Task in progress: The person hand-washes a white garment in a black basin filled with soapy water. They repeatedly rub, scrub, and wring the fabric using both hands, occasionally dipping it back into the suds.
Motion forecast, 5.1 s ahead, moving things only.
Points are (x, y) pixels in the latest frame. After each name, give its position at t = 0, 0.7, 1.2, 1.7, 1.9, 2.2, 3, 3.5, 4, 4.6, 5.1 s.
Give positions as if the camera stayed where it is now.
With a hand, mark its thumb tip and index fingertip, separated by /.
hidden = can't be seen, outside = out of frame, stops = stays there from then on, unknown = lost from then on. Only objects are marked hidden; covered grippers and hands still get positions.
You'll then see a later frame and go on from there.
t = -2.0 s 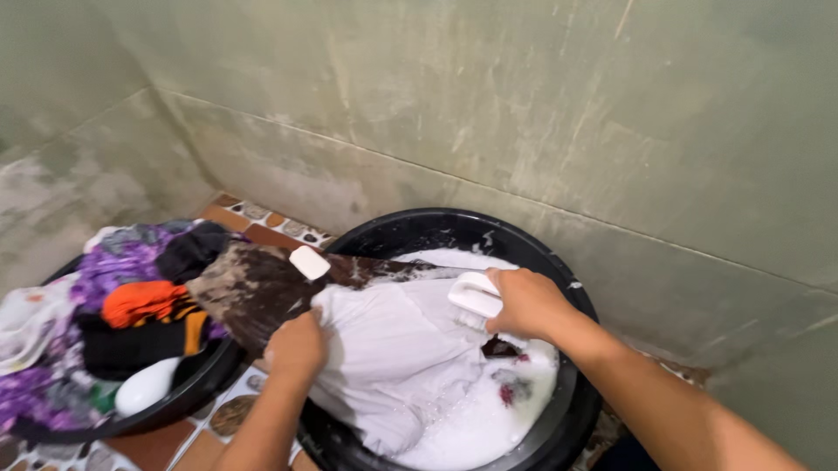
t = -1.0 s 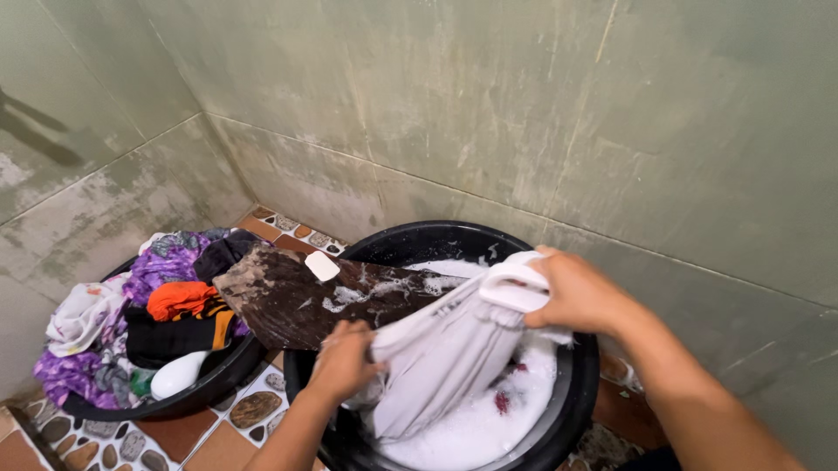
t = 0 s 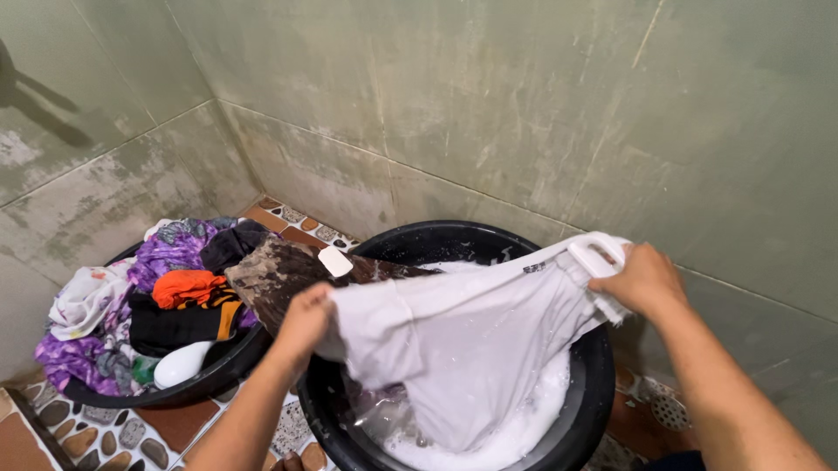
white shirt: (471, 340) (451, 337) (447, 337) (430, 339) (437, 334) (455, 334) (444, 317) (449, 341) (463, 336) (446, 335) (448, 329)
white scrub brush: (594, 259) (407, 299) (539, 319) (445, 295) (517, 284) (352, 300) (439, 325) (366, 320) (422, 312) (478, 284) (518, 284)
left hand: (332, 308)/(342, 306) (332, 313)/(317, 316) (322, 310)/(308, 312) stops
right hand: (593, 288)/(611, 267) (394, 327)/(411, 301) (517, 329)/(548, 308) (433, 319)/(457, 302) (483, 311)/(516, 292) (362, 329)/(382, 304) (418, 345)/(456, 317) (359, 349)/(396, 314) (412, 336)/(450, 302) (455, 305)/(485, 281) (498, 302)/(525, 287)

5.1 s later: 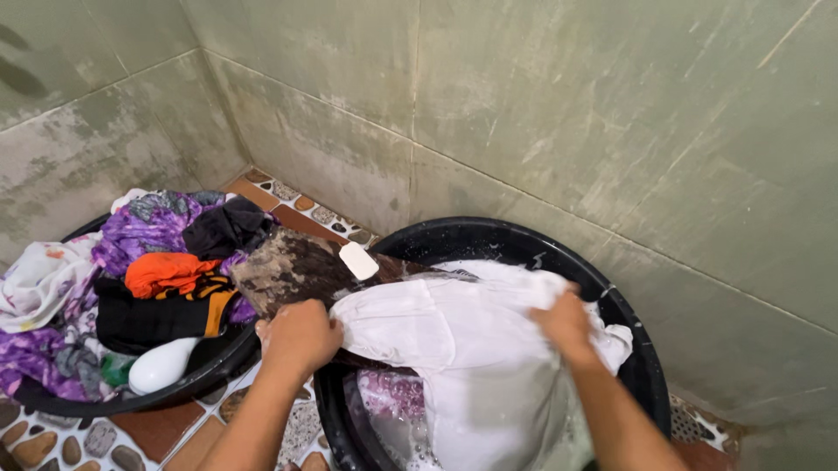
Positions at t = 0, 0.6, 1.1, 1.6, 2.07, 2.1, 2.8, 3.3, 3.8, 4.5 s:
white shirt: (484, 347) (479, 352) (491, 360) (499, 355) (475, 352) (474, 352) (480, 351) (479, 352) (493, 346) (498, 371)
white scrub brush: (547, 292) (506, 311) (385, 335) (445, 335) (551, 349) (542, 346) (558, 314) (485, 291) (381, 297) (574, 355)
left hand: (336, 325)/(321, 326) (338, 324)/(322, 325) (342, 327)/(323, 330) (342, 323)/(322, 324) (342, 326)/(324, 329) (342, 326)/(324, 329) (344, 329)/(326, 332) (341, 326)/(323, 331) (344, 327)/(322, 332) (419, 313)/(423, 319)
right hand: (526, 310)/(554, 294) (490, 332)/(532, 298) (385, 374)/(426, 322) (429, 356)/(474, 322) (511, 367)/(566, 345) (510, 366)/(566, 344) (531, 335)/(571, 312) (467, 310)/(505, 271) (392, 333)/(413, 295) (564, 356)/(557, 323)

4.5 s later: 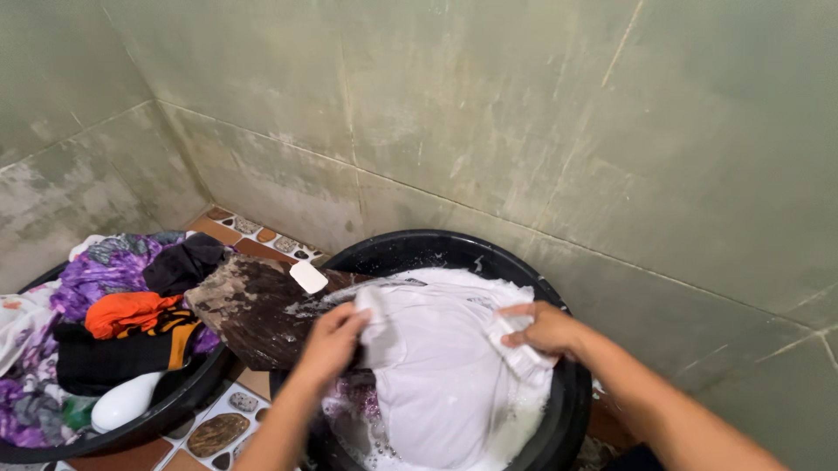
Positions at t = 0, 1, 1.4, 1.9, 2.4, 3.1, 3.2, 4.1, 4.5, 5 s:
white shirt: (443, 360) (502, 359) (527, 361) (519, 375) (524, 358) (463, 391) (448, 399) (423, 367) (429, 373) (396, 368)
white scrub brush: (513, 340) (557, 325) (586, 297) (561, 294) (559, 261) (525, 296) (514, 307) (542, 276) (485, 314) (449, 311)
left hand: (367, 315)/(373, 320) (483, 315)/(488, 300) (508, 310)/(516, 309) (556, 318)/(550, 306) (525, 350)/(523, 335) (423, 402)/(416, 393) (397, 416)/(380, 396) (342, 319)/(315, 294) (352, 336)/(336, 314) (316, 325)/(297, 319)
right hand: (503, 342)/(498, 315) (552, 344)/(552, 327) (576, 334)/(581, 326) (548, 329)/(558, 328) (572, 306)/(559, 295) (532, 326)/(527, 320) (523, 336)/(522, 328) (527, 307)/(535, 291) (483, 344)/(486, 273) (441, 336)/(465, 303)

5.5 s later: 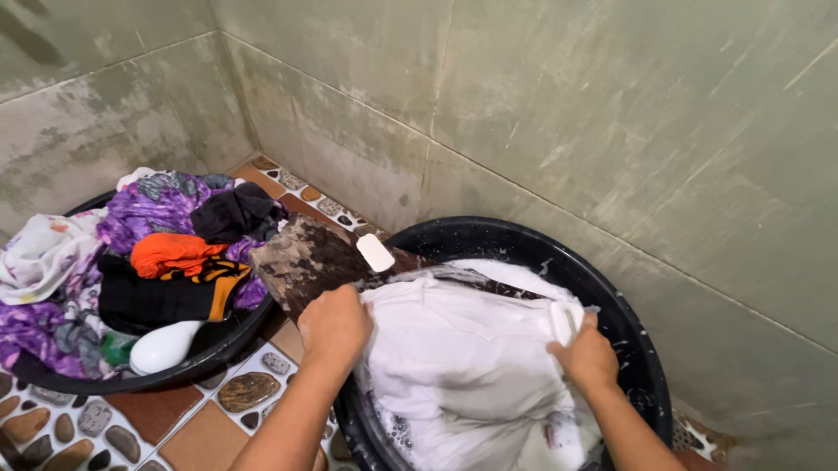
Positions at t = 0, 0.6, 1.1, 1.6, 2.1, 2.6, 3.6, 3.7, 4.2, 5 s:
white shirt: (461, 366) (463, 369) (459, 359) (486, 358) (457, 362) (466, 367) (474, 371) (475, 371) (498, 335) (492, 341)
white scrub brush: (563, 323) (562, 318) (516, 316) (388, 285) (447, 287) (537, 328) (581, 352) (580, 354) (664, 245) (582, 322)
left hand: (369, 304)/(351, 307) (369, 305)/(351, 308) (371, 305)/(352, 307) (369, 306)/(351, 308) (369, 302)/(352, 307) (370, 304)/(352, 304) (403, 354)/(365, 347) (415, 339)/(394, 342) (383, 249)/(378, 239) (410, 322)/(387, 313)
right hand: (546, 339)/(583, 314) (541, 335)/(588, 307) (498, 339)/(545, 303) (391, 320)/(413, 279) (423, 330)/(471, 287) (512, 346)/(555, 319) (569, 366)/(583, 350) (572, 367)/(589, 340) (649, 269)/(687, 245) (555, 340)/(604, 312)

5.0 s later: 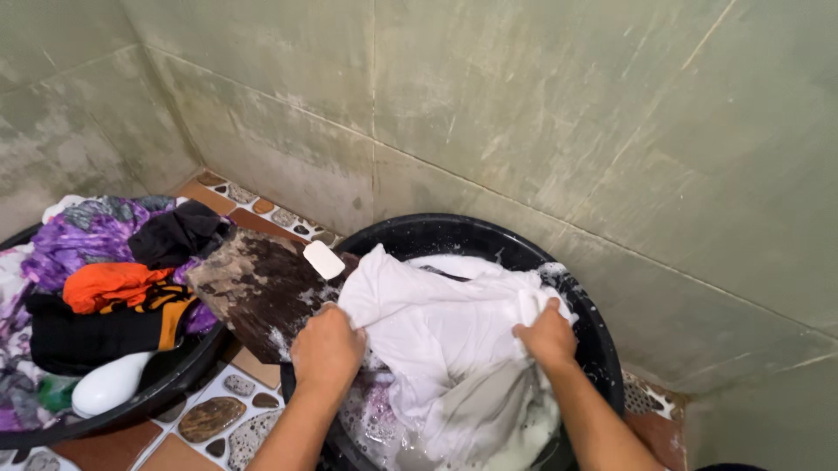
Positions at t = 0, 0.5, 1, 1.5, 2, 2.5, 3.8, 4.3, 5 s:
white shirt: (445, 338) (440, 333) (458, 329) (472, 324) (453, 337) (456, 326) (434, 327) (422, 331) (423, 326)
white scrub brush: (537, 307) (487, 312) (362, 310) (424, 302) (547, 325) (521, 351) (532, 240) (439, 296) (502, 281)
left hand: (362, 329)/(338, 323) (346, 324)/(331, 323) (338, 324)/(328, 317) (338, 324)/(329, 311) (352, 328)/(331, 333) (426, 354)/(416, 353) (342, 299)/(345, 288) (306, 288)/(297, 297) (309, 311)/(300, 306)
right hand: (513, 328)/(557, 296) (468, 335)/(503, 311) (367, 348)/(396, 294) (414, 329)/(448, 285) (529, 359)/(567, 335) (516, 349)/(516, 350) (520, 263)/(543, 247) (429, 322)/(460, 279) (487, 304)/(521, 268)

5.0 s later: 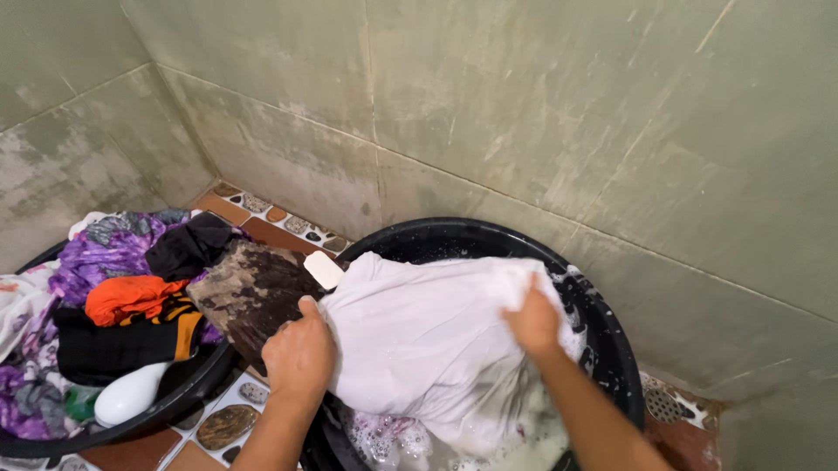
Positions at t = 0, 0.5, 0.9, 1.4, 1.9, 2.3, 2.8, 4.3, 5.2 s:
white shirt: (432, 338) (456, 327) (433, 338) (444, 346) (451, 338) (464, 345) (456, 305) (497, 300) (447, 320)
white scrub brush: (516, 288) (404, 328) (459, 315) (546, 348) (527, 374) (539, 386) (588, 286) (640, 300) (526, 319)
left hand: (316, 324)/(307, 318) (318, 315)/(309, 315) (320, 315)/(312, 316) (339, 316)/(316, 317) (396, 388)/(373, 382) (364, 321)/(380, 316) (324, 273)/(328, 273) (426, 296)/(428, 270) (346, 338)/(347, 340)
right hand: (501, 312)/(536, 274) (402, 359)/(431, 305) (448, 347)/(485, 304) (536, 370)/(577, 351) (518, 380)/(516, 367) (532, 385)/(525, 377) (576, 298)/(585, 280) (647, 292)/(637, 278) (502, 343)/(545, 324)

